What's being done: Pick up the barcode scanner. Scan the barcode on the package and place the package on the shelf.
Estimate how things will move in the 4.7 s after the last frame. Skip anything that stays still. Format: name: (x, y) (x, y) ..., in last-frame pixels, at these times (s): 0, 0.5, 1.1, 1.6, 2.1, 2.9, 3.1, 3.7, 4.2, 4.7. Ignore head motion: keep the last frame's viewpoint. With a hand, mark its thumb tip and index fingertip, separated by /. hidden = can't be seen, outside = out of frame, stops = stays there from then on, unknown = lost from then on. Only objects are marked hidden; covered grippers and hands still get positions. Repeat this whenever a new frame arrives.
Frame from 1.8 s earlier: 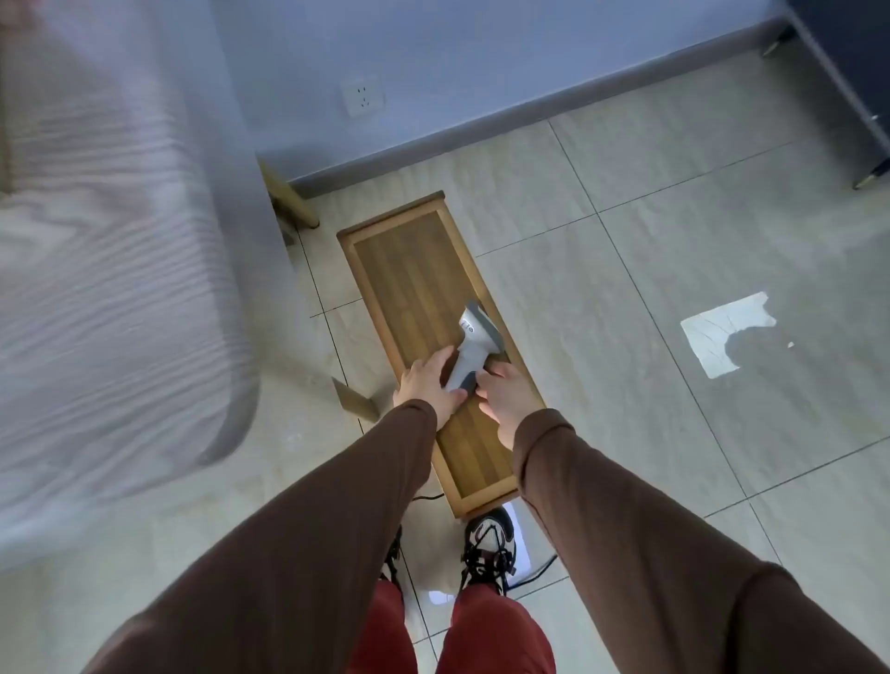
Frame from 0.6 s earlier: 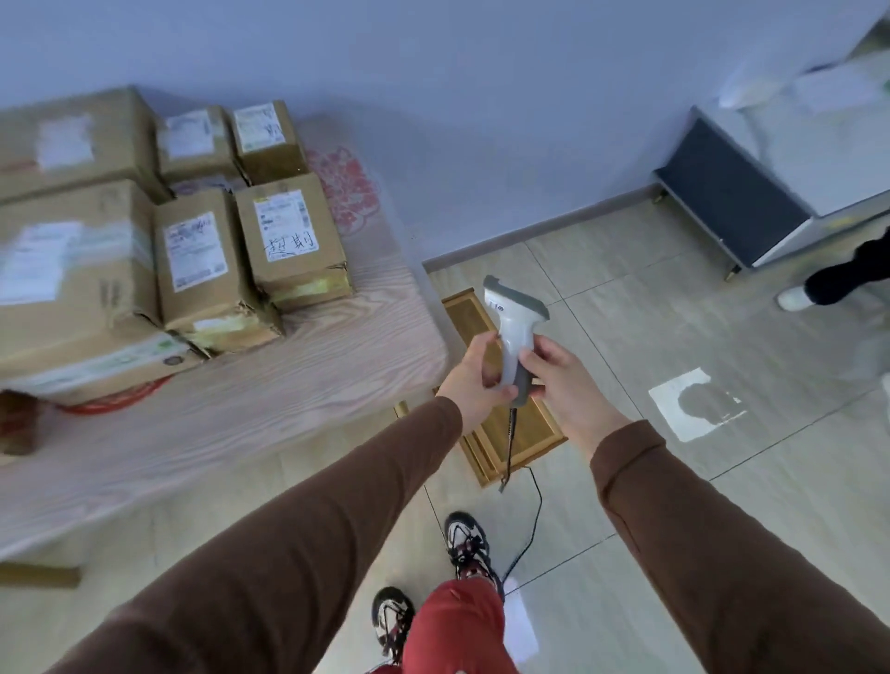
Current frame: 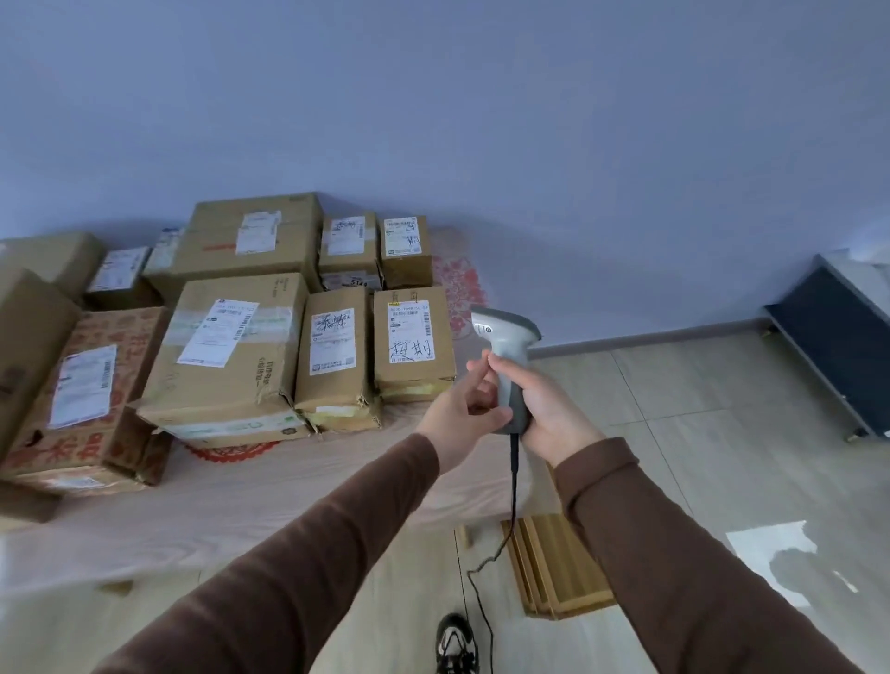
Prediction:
grey corded barcode scanner: (508, 361) (476, 334) (476, 320) (451, 182) (226, 114) outside outside outside outside hidden
small cardboard box with yellow-marked label: (413, 341) (412, 336) (418, 318) (341, 152) (151, 131) (141, 110) (128, 110) outside hidden hidden
left hand: (507, 411)/(493, 361) (390, 346)/(365, 325) (390, 338)/(374, 317) (262, 173)/(293, 192) (39, 217)/(82, 187) (47, 193)/(65, 157) (13, 194)/(62, 155) outside unknown
right hand: (487, 356)/(477, 365) (454, 347)/(464, 343) (452, 336)/(462, 327) (401, 197)/(423, 174) (162, 168)/(189, 136) outside outside outside unknown

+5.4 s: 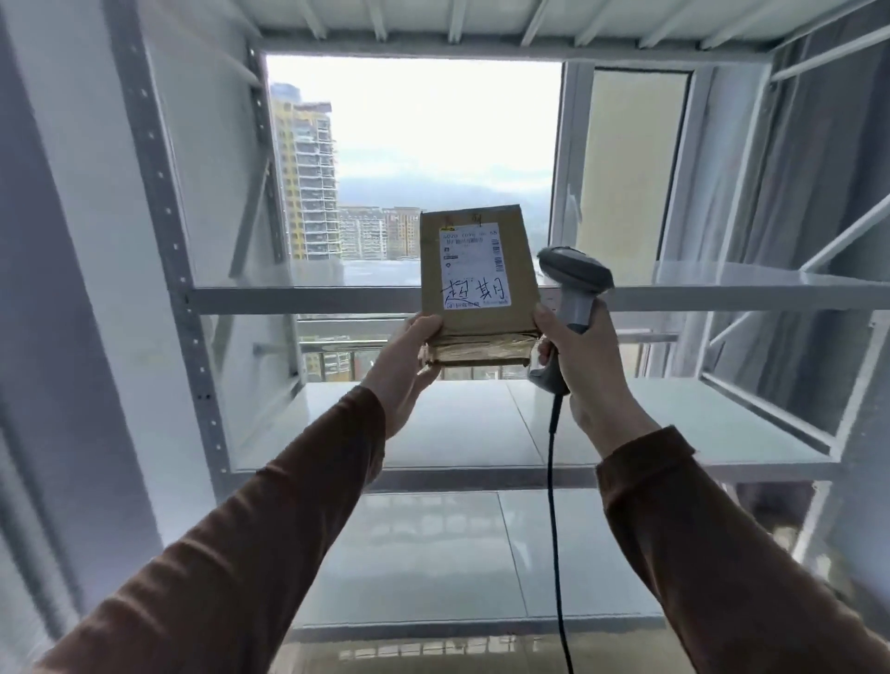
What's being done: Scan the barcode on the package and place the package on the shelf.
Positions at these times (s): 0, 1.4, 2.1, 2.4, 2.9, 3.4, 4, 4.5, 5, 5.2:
grey corded barcode scanner: (573, 303) (298, 224) (309, 227) (340, 232) (533, 316) outside hidden hidden hidden hidden
small cardboard box with yellow-marked label: (478, 283) (262, 247) (261, 246) (227, 245) hidden hidden hidden hidden hidden hidden
left hand: (439, 324)/(452, 320) (237, 217)/(261, 248) (236, 211)/(231, 225) (277, 214)/(274, 208) (481, 300)/(488, 304) outside outside unknown
right hand: (537, 305)/(556, 300) (281, 229)/(294, 230) (289, 226)/(307, 230) (321, 233)/(337, 237) (512, 312)/(526, 321) outside unknown

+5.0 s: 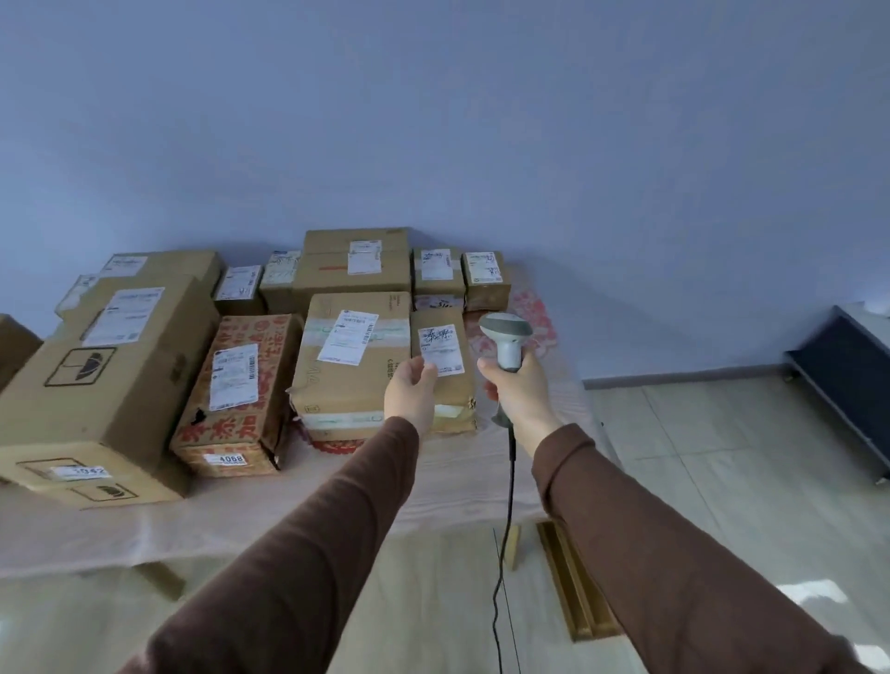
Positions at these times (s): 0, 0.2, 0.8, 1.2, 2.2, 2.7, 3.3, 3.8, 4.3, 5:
grey corded barcode scanner: (508, 350) (503, 350) (500, 362) (505, 364) (588, 209) (541, 149) (536, 154) (491, 145) outside hidden
narrow cardboard box with scribbled label: (445, 366) (445, 366) (450, 359) (455, 361) (476, 172) (460, 149) (466, 144) (352, 116) hidden hidden
left hand: (431, 364)/(426, 361) (445, 361)/(427, 356) (443, 361)/(411, 364) (451, 374)/(430, 380) (459, 223)/(420, 203) (463, 198)/(407, 171) (470, 194)/(410, 164) (346, 180)/(303, 163) unknown
right hand: (480, 360)/(494, 358) (479, 360)/(494, 354) (481, 373)/(493, 371) (485, 374)/(495, 373) (544, 221)/(561, 199) (512, 147)/(521, 182) (503, 153)/(518, 180) (437, 147)/(457, 159) outside unknown

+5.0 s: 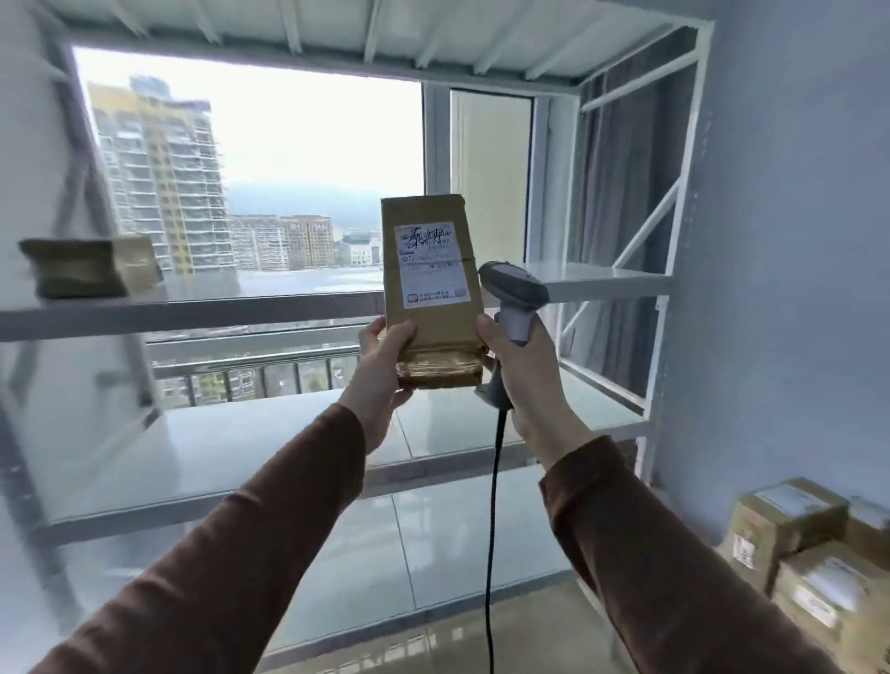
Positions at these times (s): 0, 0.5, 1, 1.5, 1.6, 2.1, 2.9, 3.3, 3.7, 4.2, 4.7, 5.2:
grey corded barcode scanner: (513, 315) (355, 255) (231, 240) (197, 233) (193, 234) (193, 233) (327, 287) (544, 368) outside outside outside outside
narrow cardboard box with scribbled label: (432, 289) (291, 239) (173, 239) (160, 259) (161, 259) (169, 260) (145, 260) hidden hidden hidden hidden hidden
left hand: (409, 324)/(399, 318) (271, 257)/(277, 262) (141, 224)/(170, 238) (167, 258)/(174, 260) (166, 257)/(177, 262) (177, 254)/(176, 262) (300, 288)/(301, 274) (502, 362)/(508, 349) (885, 520)/(880, 500) outside outside outside
right hand: (479, 315)/(490, 320) (330, 257)/(338, 262) (204, 238)/(215, 243) (174, 229)/(182, 237) (172, 232)/(178, 238) (171, 229)/(181, 238) (308, 291)/(321, 288) (519, 374)/(530, 371) outside outside outside outside

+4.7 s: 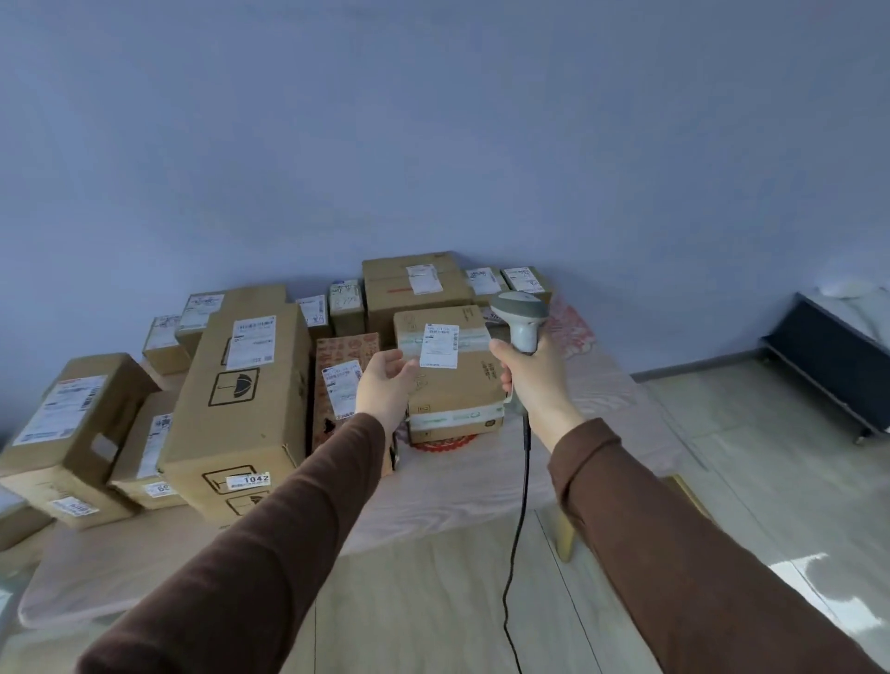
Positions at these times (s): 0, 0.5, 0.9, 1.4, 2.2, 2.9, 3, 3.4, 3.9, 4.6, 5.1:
grey corded barcode scanner: (521, 331) (527, 343) (515, 360) (540, 311) (596, 112) (600, 50) (599, 48) outside outside outside (562, 58)
wide cardboard box with white-green tape: (448, 367) (448, 367) (447, 365) (458, 300) (444, 35) outside outside outside outside outside outside
left hand: (412, 360)/(400, 352) (425, 363)/(394, 366) (426, 365)/(412, 370) (426, 311)/(416, 311) (396, 106)/(397, 119) (385, 80)/(364, 68) (381, 80)/(360, 68) (400, 70)/(352, 65) (413, 79)/(366, 65) (429, 78)/(380, 68) (315, 62)/(275, 64)
right hand: (494, 342)/(505, 343) (508, 352)/(518, 352) (495, 369)/(504, 365) (517, 322)/(522, 310) (553, 124)/(563, 99) (552, 61)/(573, 28) (552, 59)/(573, 32) outside outside outside (507, 64)/(531, 47)

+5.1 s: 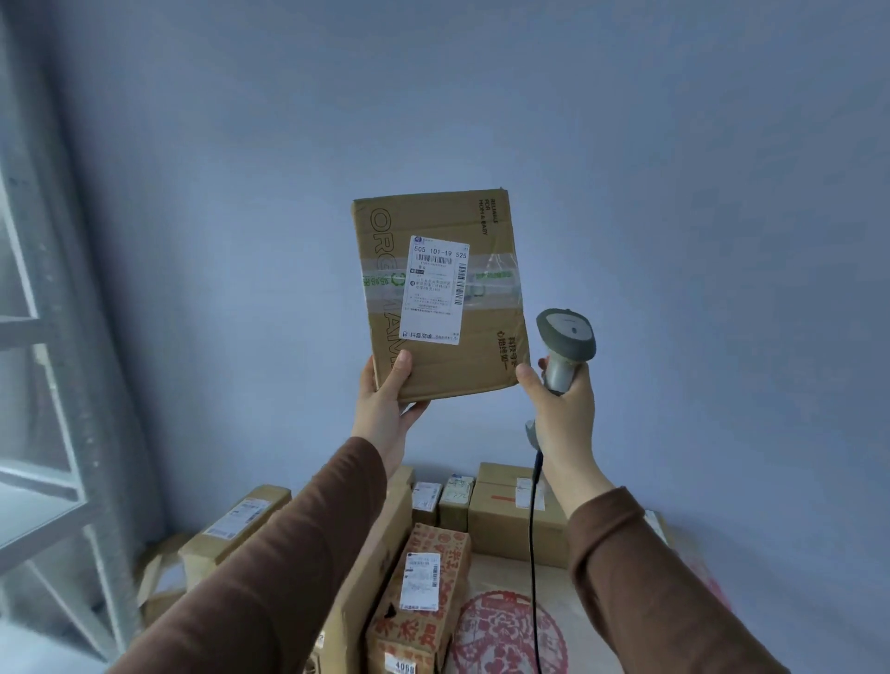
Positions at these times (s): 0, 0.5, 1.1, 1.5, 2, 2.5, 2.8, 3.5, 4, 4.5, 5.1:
grey corded barcode scanner: (562, 363) (300, 372) hidden hidden hidden hidden hidden hidden outside outside (447, 627)
wide cardboard box with white-green tape: (439, 295) (101, 288) hidden hidden hidden hidden hidden hidden hidden hidden hidden
left hand: (410, 356)/(399, 350) (56, 385)/(68, 378) unknown
right hand: (520, 364)/(543, 354) (252, 381)/(275, 367) unknown

